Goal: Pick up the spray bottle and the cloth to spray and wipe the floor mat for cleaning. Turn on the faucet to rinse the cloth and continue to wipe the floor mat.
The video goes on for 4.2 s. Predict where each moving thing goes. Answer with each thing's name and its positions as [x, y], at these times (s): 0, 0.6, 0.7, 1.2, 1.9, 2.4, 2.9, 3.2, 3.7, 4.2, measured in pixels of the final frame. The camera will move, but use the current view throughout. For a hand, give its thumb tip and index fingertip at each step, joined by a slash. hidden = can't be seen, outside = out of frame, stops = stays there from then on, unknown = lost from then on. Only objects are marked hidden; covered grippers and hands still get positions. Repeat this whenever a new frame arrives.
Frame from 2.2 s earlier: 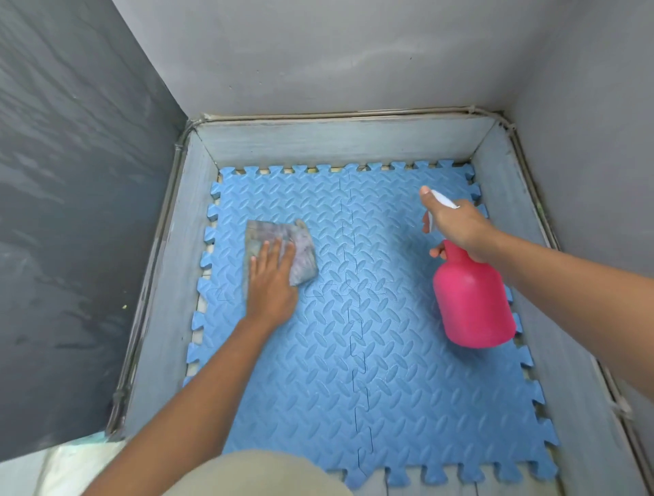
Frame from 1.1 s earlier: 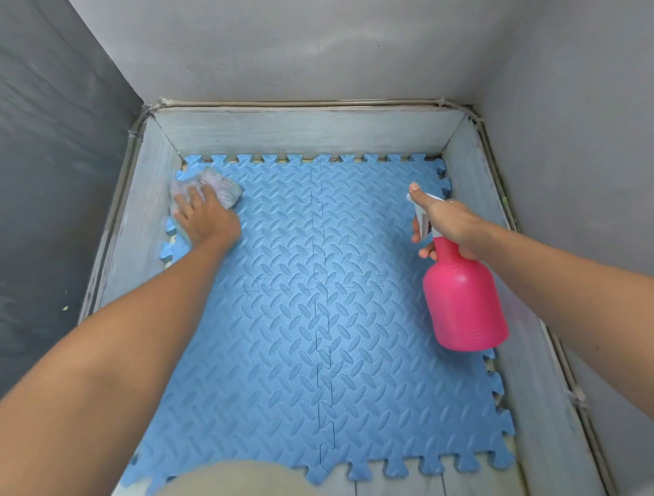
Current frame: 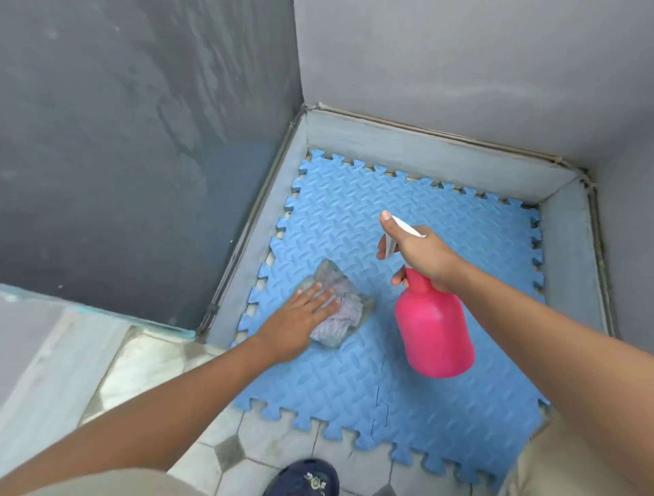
pink spray bottle: [430, 322] [315, 350] [302, 358] [133, 428] [123, 379] stops
gray-blue cleaning cloth: [337, 305] [166, 411] [136, 421] [15, 492] [117, 442] [317, 272] [361, 179] [350, 184] [395, 188] [385, 189]
left hand: [299, 328]/[336, 298] [158, 396]/[174, 390] [123, 403]/[146, 397] [6, 470]/[47, 452] [109, 446]/[143, 411] [316, 231]/[304, 196] outside outside outside outside
right hand: [382, 209]/[382, 253] [212, 338]/[239, 353] [194, 355]/[224, 366] [51, 395]/[61, 377] [128, 352]/[110, 400] [336, 275]/[316, 260] [368, 182]/[354, 178] [355, 177]/[348, 176] [397, 164]/[402, 164] [386, 165]/[390, 165]

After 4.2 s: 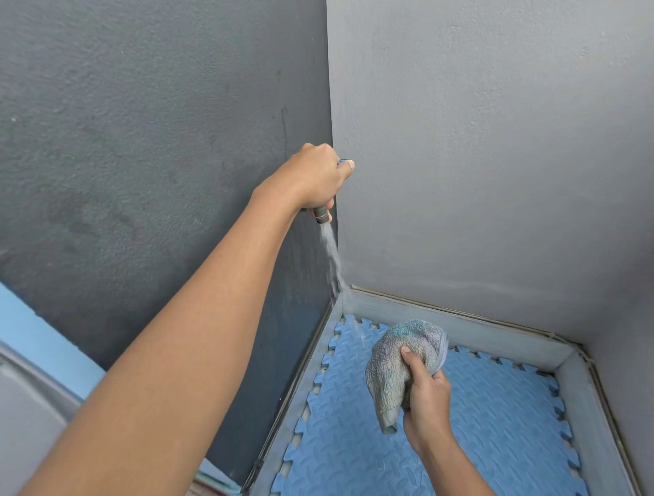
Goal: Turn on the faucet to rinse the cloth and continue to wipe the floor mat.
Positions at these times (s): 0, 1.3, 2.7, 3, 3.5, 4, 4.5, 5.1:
gray-blue cleaning cloth: [401, 368] [399, 401] outside [403, 481] outside [436, 480] [453, 457] [347, 474]
blue faucet handle: [342, 162] [310, 178] hidden hidden hidden hidden hidden hidden
left hand: [346, 164]/[329, 187] [405, 235]/[408, 218] [287, 476]/[289, 471] [287, 477]/[289, 473] [287, 476]/[288, 477] [287, 478]/[289, 482] [290, 478]/[290, 480] [289, 474]/[290, 467]
right hand: [400, 351]/[403, 350] [395, 387]/[398, 388] outside outside/[399, 473] outside outside/[441, 490] [454, 458]/[460, 444] [349, 480]/[342, 466]

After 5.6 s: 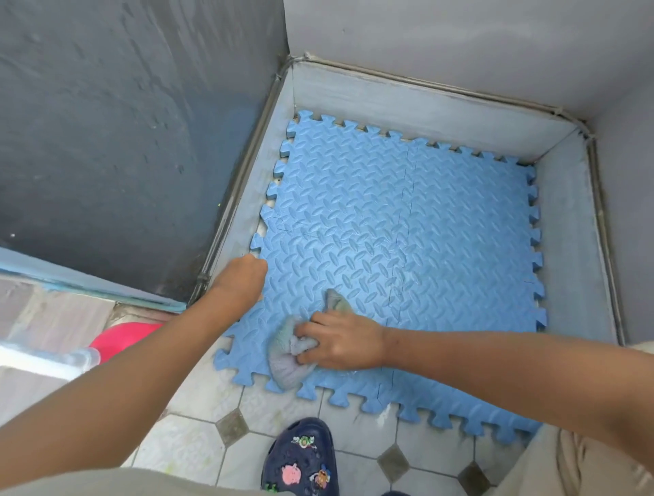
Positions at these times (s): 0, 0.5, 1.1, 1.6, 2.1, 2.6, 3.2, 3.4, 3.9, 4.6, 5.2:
gray-blue cleaning cloth: [294, 348] [480, 225] [294, 235] [500, 197] [322, 158] [514, 178] [408, 141] [375, 133] [298, 144] [483, 179] [411, 176]
left hand: [250, 286]/[252, 277] [254, 289]/[256, 262] [262, 294]/[273, 223] [322, 247]/[292, 200] stops
right hand: [313, 352]/[303, 353] [480, 229]/[494, 220] [308, 249]/[300, 237] [492, 203]/[517, 192] [326, 175]/[323, 160] [506, 189]/[520, 178] [388, 153]/[391, 137] [368, 151]/[364, 135] [297, 160]/[291, 147] [470, 188]/[487, 180] [400, 203]/[407, 177]

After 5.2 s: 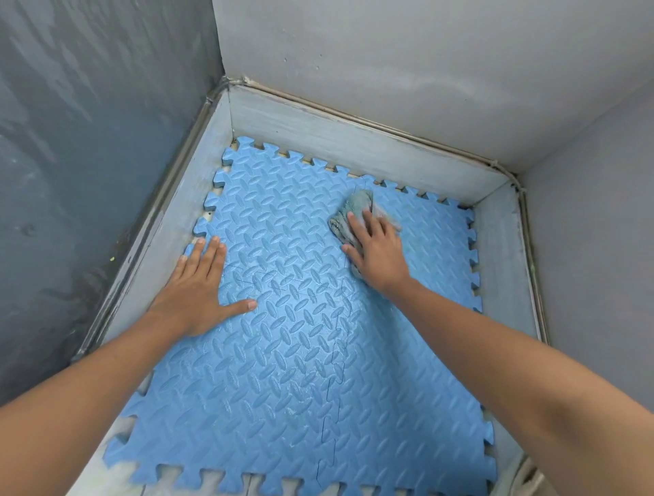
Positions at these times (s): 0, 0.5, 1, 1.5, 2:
gray-blue cleaning cloth: [358, 217] [433, 207] [282, 174] [404, 270] [412, 256]
right hand: [346, 245]/[354, 216] [414, 216]/[427, 209] [296, 200]/[287, 178] [394, 291]/[401, 276] [417, 281]/[419, 260]

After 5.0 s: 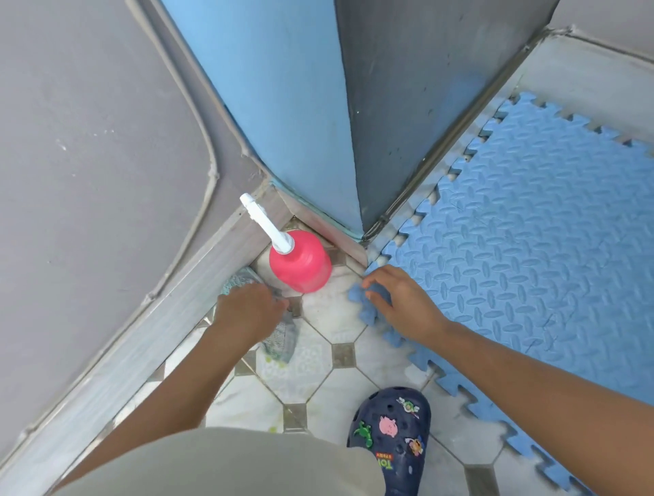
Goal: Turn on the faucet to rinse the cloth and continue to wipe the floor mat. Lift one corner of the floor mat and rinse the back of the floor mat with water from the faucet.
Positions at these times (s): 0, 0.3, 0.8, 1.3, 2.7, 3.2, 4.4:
gray-blue cleaning cloth: [268, 322] [258, 294] stops
blue foam floor mat: [542, 286] [542, 286] [542, 286] [591, 296] [550, 143] [555, 138] [474, 153]
left hand: [281, 296]/[261, 296] [402, 283]/[387, 265] [448, 255]/[407, 217] [451, 264]/[415, 228] outside unknown
right hand: [372, 293]/[364, 287] [442, 284]/[427, 274] [526, 284]/[521, 266] [535, 295]/[533, 280] [571, 152]/[599, 125] [540, 180]/[588, 141] [566, 186]/[589, 155]

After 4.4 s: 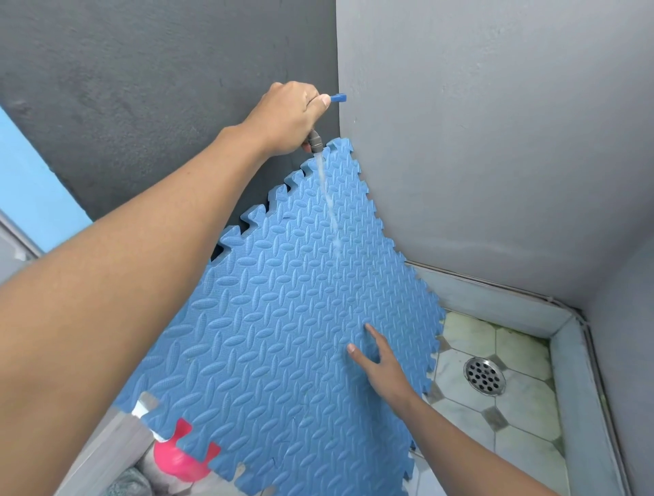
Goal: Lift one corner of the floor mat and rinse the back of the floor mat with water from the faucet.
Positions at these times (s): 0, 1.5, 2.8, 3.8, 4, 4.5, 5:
blue faucet handle: [335, 98] hidden [335, 97] [329, 99] [335, 99] [318, 101] [318, 101]
left hand: [322, 94]/[304, 119] [315, 120]/[254, 66] [321, 88]/[312, 103] [324, 93]/[303, 118] [324, 91]/[304, 115] [320, 117]/[312, 92] [321, 216]/[274, 191]
right hand: [348, 345]/[364, 321] [270, 281]/[287, 246] [374, 260]/[385, 262] [317, 360]/[347, 337] [318, 361]/[347, 338] [328, 351]/[351, 333] [359, 330]/[367, 331]

